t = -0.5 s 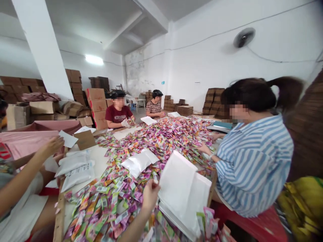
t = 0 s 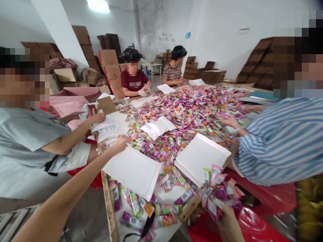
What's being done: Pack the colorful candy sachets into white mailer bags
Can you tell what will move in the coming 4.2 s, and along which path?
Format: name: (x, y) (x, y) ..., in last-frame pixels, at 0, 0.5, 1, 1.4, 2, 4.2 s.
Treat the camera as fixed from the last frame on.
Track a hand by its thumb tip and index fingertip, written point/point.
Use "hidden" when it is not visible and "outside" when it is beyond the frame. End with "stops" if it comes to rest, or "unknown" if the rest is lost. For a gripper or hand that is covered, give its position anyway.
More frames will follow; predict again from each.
white mailer bag: (134, 171) (129, 167) (126, 161) (125, 159) (133, 154) (139, 159)
bunch of colorful candy sachets: (218, 192) (188, 184) (153, 181) (150, 180) (148, 179) (150, 182)
left hand: (129, 145)/(132, 145) (143, 176)/(146, 168) (138, 168)/(138, 170) (143, 165)/(144, 168) (142, 167)/(143, 168) (146, 174)/(149, 173)
right hand: (210, 197)/(213, 194) (179, 192)/(180, 181) (156, 183)/(152, 170) (153, 179)/(147, 171) (152, 172)/(151, 170) (147, 183)/(147, 171)

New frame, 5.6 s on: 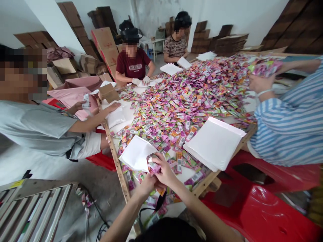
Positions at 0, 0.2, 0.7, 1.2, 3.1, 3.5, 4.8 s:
white mailer bag: (137, 154) (136, 156) (136, 156) (141, 145) (156, 152) (154, 158) (153, 150)
left hand: (162, 177)/(164, 174) (161, 180)/(164, 180) (160, 185)/(161, 194) (152, 157)/(153, 158) (151, 165)/(153, 166) (146, 167)/(147, 165) (146, 165)/(145, 164)
right hand: (154, 170)/(148, 162) (155, 172)/(146, 164) (151, 174)/(145, 163) (152, 168)/(146, 166) (160, 179)/(152, 178) (202, 231)/(198, 236) (172, 156)/(169, 153)

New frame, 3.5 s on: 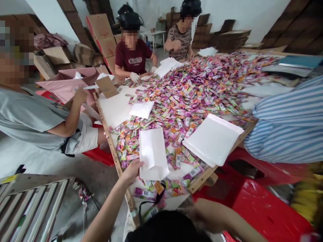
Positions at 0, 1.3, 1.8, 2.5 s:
white mailer bag: (153, 153) (152, 145) (152, 145) (156, 137)
left hand: (145, 162)/(146, 161) (145, 161)/(144, 159) (145, 154)/(143, 155) (148, 142)/(148, 141)
right hand: (199, 222)/(195, 227) (171, 151)/(168, 149) (169, 152)/(166, 149) (173, 137)/(168, 138)

